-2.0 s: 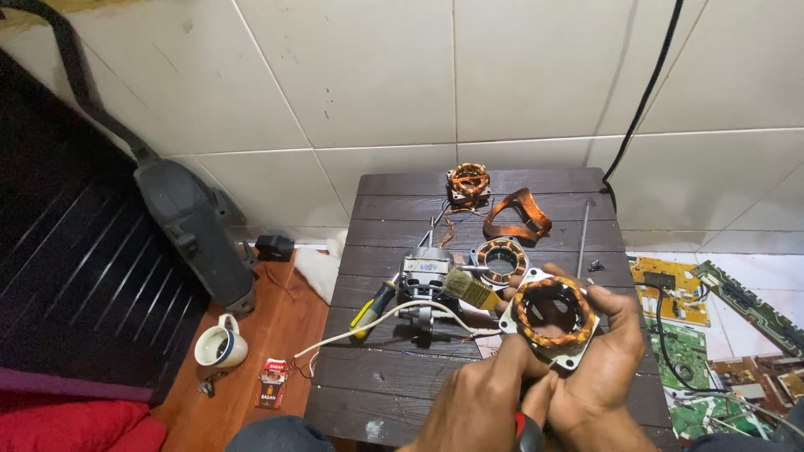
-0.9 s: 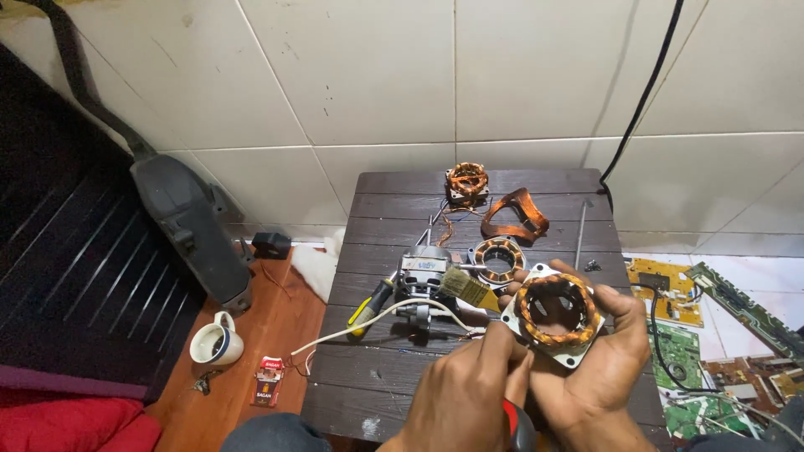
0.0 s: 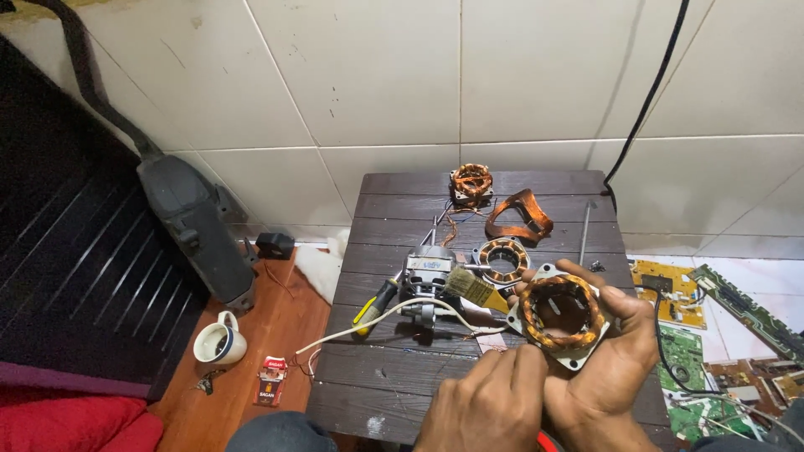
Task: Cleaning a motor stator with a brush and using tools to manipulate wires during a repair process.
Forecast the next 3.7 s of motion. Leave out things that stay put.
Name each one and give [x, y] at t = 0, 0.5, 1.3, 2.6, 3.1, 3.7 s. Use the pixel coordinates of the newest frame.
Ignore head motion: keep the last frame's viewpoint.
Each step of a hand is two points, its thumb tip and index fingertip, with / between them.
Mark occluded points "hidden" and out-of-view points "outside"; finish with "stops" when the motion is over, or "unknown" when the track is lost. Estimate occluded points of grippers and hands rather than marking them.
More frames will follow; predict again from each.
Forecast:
square motor stator with copper windings: [559, 315] [560, 315] [560, 316] [566, 314] [559, 308] [511, 289]
red and black handled pliers: [545, 442] [545, 439] [543, 440] [485, 366] [519, 384] [454, 371]
left hand: [518, 371]/[526, 384] [516, 378]/[523, 382] [530, 359]/[528, 382] [518, 326]/[495, 296] [570, 378]/[504, 324] [474, 348]/[471, 334]
right hand: [612, 293]/[560, 265] [611, 292]/[563, 265] [606, 292]/[558, 268] [611, 283]/[554, 258] [600, 276]/[553, 258] [561, 300]/[502, 262]

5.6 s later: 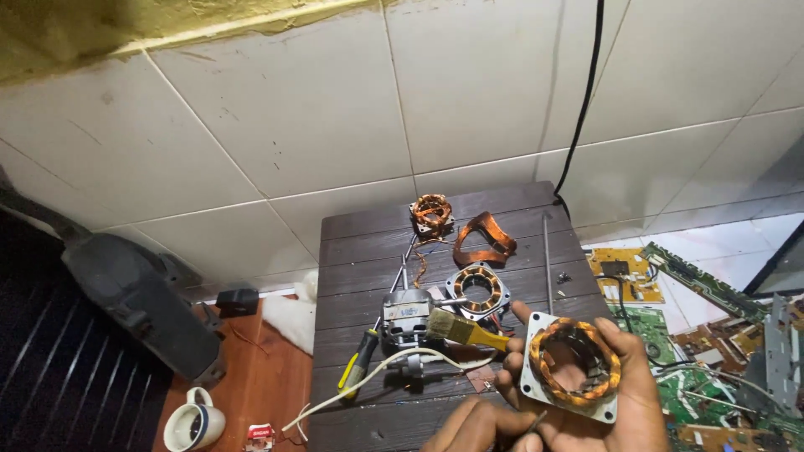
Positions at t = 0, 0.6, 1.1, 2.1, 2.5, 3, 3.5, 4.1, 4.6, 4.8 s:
square motor stator with copper windings: [572, 365] [576, 351] [548, 345] [553, 344] [555, 344] [554, 347] stops
red and black handled pliers: [525, 434] [521, 448] [457, 424] [450, 411] [452, 409] [449, 406] [448, 411] outside outside outside
left hand: [536, 426]/[535, 426] [543, 401]/[543, 404] [506, 387]/[509, 398] [517, 383]/[511, 409] [517, 381]/[499, 395] [509, 381]/[490, 392] [516, 391]/[498, 402] [509, 396]/[505, 386] [505, 377]/[502, 389] [505, 380]/[505, 383]
right hand: [600, 315]/[515, 309] [609, 308]/[528, 294] [579, 305]/[504, 293] [587, 302]/[509, 294] [590, 303]/[512, 292] [584, 304]/[507, 297] [563, 303]/[511, 320] [563, 301]/[530, 315] stops

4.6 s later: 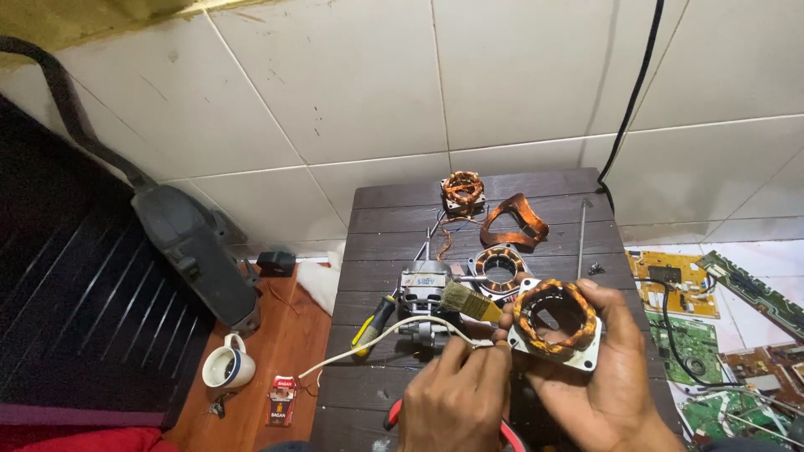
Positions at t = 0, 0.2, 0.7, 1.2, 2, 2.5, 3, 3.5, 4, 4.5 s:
red and black handled pliers: [505, 433] [508, 437] [396, 414] [406, 419] [393, 414] [394, 413] [393, 410] [390, 415] [391, 410] [388, 406]
left hand: [502, 345]/[498, 356] [501, 346]/[501, 350] [499, 348]/[503, 360] [509, 363]/[512, 388] [496, 348]/[504, 363] [495, 351]/[502, 370] [495, 351]/[503, 360] [490, 354]/[500, 363] [494, 359]/[503, 367] [497, 360]/[502, 375]

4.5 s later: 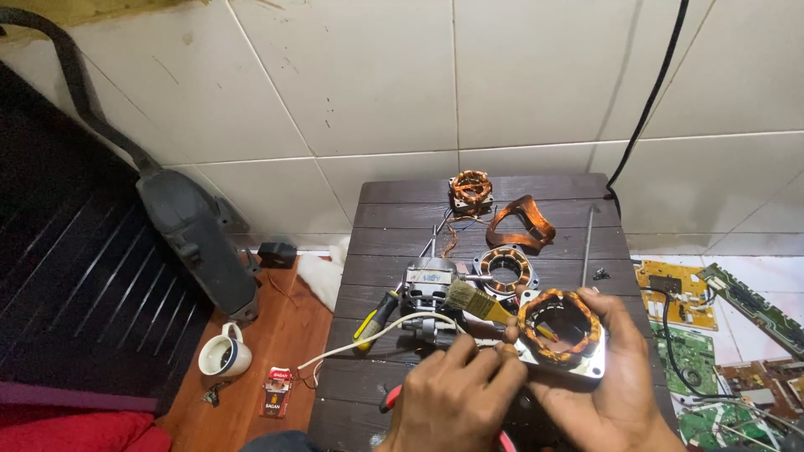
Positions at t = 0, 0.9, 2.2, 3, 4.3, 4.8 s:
left hand: [503, 358]/[507, 373] [510, 363]/[511, 371] [507, 359]/[512, 364] [508, 360]/[512, 369] [525, 379]/[518, 380] [500, 352]/[509, 357]
right hand: [580, 292]/[557, 300] [586, 291]/[563, 302] [588, 290]/[566, 301] [586, 292]/[560, 299] [592, 287]/[562, 298] [597, 287]/[559, 298]

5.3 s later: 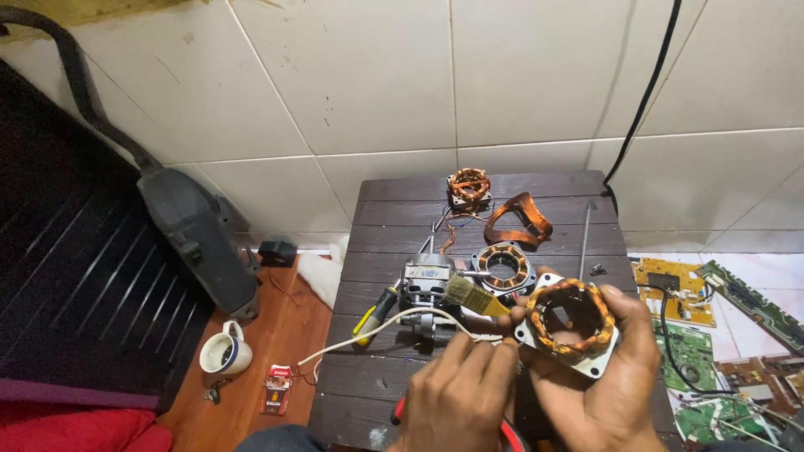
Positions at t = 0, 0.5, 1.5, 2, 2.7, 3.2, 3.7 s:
square motor stator with copper windings: [568, 324] [565, 326] [555, 328] [553, 329] stops
red and black handled pliers: [509, 434] [512, 427] [513, 430] [517, 434] [522, 440] [530, 444] [530, 444]
left hand: [506, 349]/[508, 355] [504, 355]/[502, 369] [491, 376]/[500, 372] [494, 377]/[507, 370] [500, 382]/[512, 384] [505, 382]/[513, 380] [508, 371]/[507, 378]
right hand: [609, 289]/[562, 290] [607, 297]/[555, 286] [594, 299]/[543, 280] [586, 299]/[539, 281] [589, 296]/[542, 288] [580, 298]/[535, 288] [582, 295]/[535, 292]

